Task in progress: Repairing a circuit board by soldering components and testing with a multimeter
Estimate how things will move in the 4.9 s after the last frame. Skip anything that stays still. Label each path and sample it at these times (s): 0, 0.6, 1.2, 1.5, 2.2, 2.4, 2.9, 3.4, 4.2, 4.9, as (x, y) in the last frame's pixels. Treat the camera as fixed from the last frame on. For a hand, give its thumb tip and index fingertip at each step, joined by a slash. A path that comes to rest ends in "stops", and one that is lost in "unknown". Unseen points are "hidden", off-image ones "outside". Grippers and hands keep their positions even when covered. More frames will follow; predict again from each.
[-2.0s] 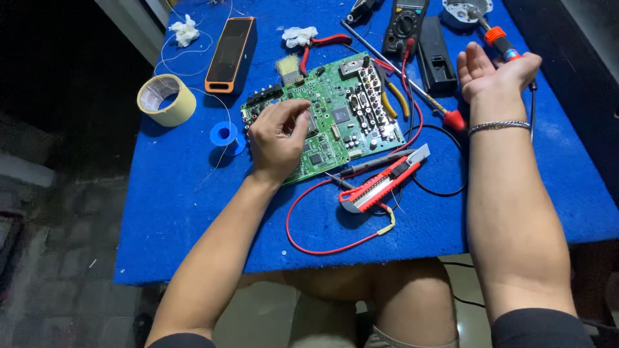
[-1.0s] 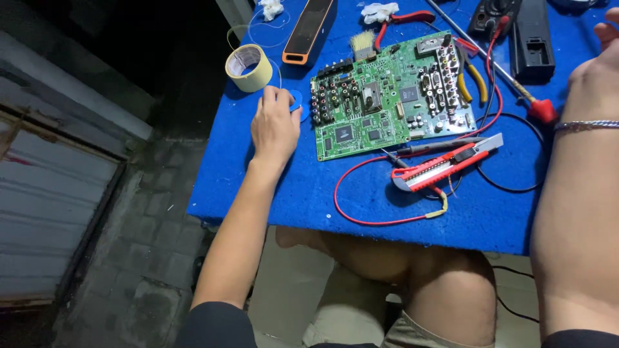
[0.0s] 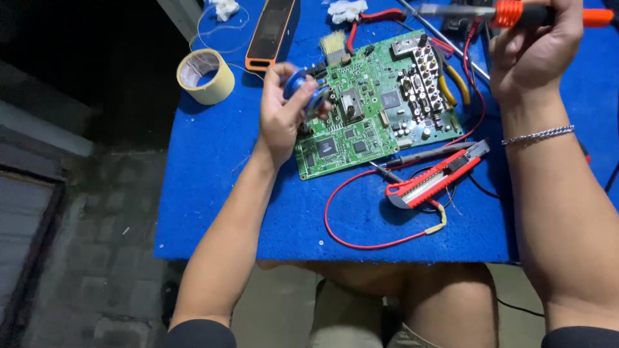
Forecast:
blue solder wire spool: (306, 92) (315, 117) (321, 120) (320, 120) (320, 121) stops
orange and black soldering iron: (510, 14) (458, 48) (451, 50) stops
left hand: (313, 85)/(301, 78) (337, 107)/(330, 106) (339, 106)/(330, 113) (339, 108)/(330, 114) (340, 108)/(331, 114) (340, 108)/(331, 114) (339, 109)/(332, 114) (340, 110)/(334, 112) stops
right hand: outside/(527, 36) (491, 25)/(487, 50) (486, 16)/(477, 55) (488, 15)/(472, 54) (491, 17)/(480, 54) (489, 18)/(479, 52) (490, 20)/(479, 54) (490, 16)/(481, 51) (482, 25)/(481, 45) (478, 28)/(480, 57)

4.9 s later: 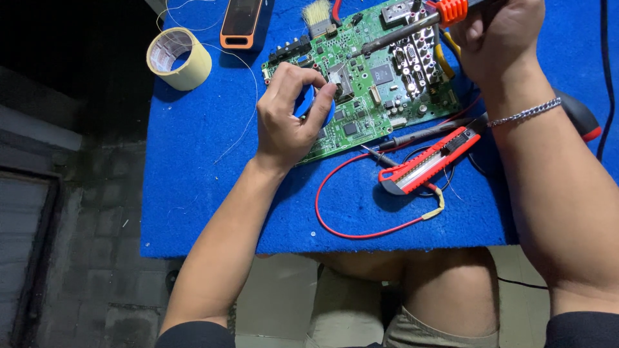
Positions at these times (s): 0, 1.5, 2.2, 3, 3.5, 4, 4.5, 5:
blue solder wire spool: (309, 103) (308, 103) (309, 102) (298, 94) (239, 82) (232, 98) stops
orange and black soldering iron: (451, 11) (453, 9) (452, 10) (459, 4) outside outside hidden hidden
left hand: (331, 86)/(324, 87) (331, 86)/(324, 87) (333, 87)/(325, 85) (321, 86)/(313, 75) (251, 81)/(236, 73) (298, 64)/(293, 57) (356, 74)/(359, 72) (370, 76)/(371, 83)
right hand: outside/(485, 16) outside/(485, 17) outside/(487, 15) outside/(494, 17) outside outside outside/(516, 3) outside

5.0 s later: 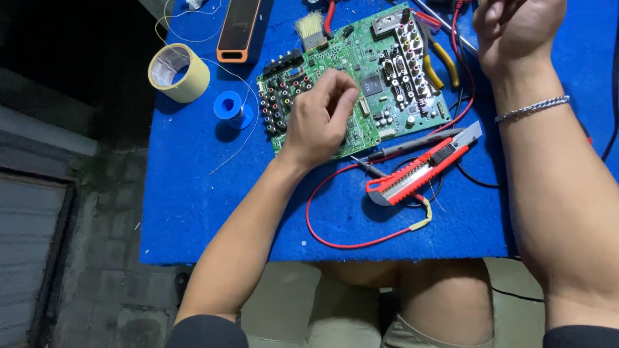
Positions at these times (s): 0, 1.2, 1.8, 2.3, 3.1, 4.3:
orange and black soldering iron: hidden (375, 15) (377, 14) (377, 15) outside (395, 52)
green circuit board with colored jacks: (298, 97) (315, 117) (306, 117) (311, 123) (316, 119) (306, 130)
green circuit board with silver ports: (393, 75) (381, 83) (385, 86) (389, 89) (394, 87) (388, 92)
small brush with orange handle: (311, 32) (311, 32) (311, 32) (311, 32) (320, 40) (290, 50)
red-handled cutting pliers: (330, 13) (330, 13) (330, 13) (330, 13) outside (282, 32)
left hand: (353, 93)/(354, 100) (309, 95)/(297, 87) (298, 90)/(283, 87) (312, 86)/(296, 83) (321, 6)/outside (327, 115)/(328, 112)
right hand: outside/(505, 8) (383, 84)/(361, 27) (388, 77)/(362, 29) (395, 86)/(361, 29) (408, 69)/(381, 8) (386, 81)/(372, 24)

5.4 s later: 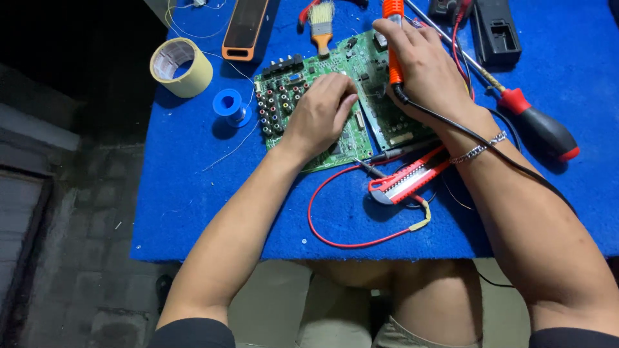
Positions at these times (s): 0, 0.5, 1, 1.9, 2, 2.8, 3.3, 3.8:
orange and black soldering iron: (393, 12) (395, 12) (410, 1) (410, 29) (407, 17) (403, 54) (397, 64) (404, 72)
green circuit board with colored jacks: (309, 111) (305, 99) (309, 142) (302, 135) (302, 137) (304, 113) stops
left hand: (357, 96)/(351, 99) (303, 56)/(303, 56) (355, 67)/(343, 66) (346, 115)/(339, 119) (343, 110)/(341, 113) (355, 89)/(340, 88) (360, 97)/(340, 89) (362, 95)/(346, 84)
right hand: (400, 81)/(375, 22) (397, 83)/(376, 23) (385, 69)/(392, 12) (390, 63)/(396, 8) (386, 67)/(391, 14) (385, 68)/(397, 31) (389, 84)/(383, 33) (399, 84)/(393, 33)

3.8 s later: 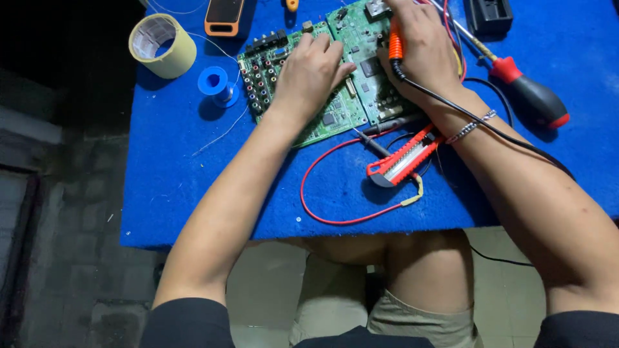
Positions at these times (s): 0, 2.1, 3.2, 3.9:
orange and black soldering iron: (396, 39) hidden (448, 55) (445, 56)
green circuit board with colored jacks: (298, 87) (291, 76) stops
left hand: (353, 67)/(336, 55) (362, 82)/(355, 88) (352, 78)/(357, 87) (352, 78)/(357, 88)

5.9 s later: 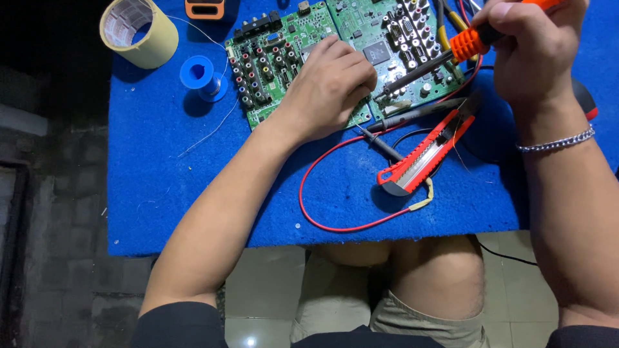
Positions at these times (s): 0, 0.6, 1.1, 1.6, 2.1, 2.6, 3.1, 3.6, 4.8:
right hand: (498, 16)/(491, 21) (498, 15)/(496, 18) (490, 17)/(480, 22) (486, 7)/(487, 14) (491, 10)/(485, 22) (499, 7)/(493, 24) (494, 12)/(494, 20) stops

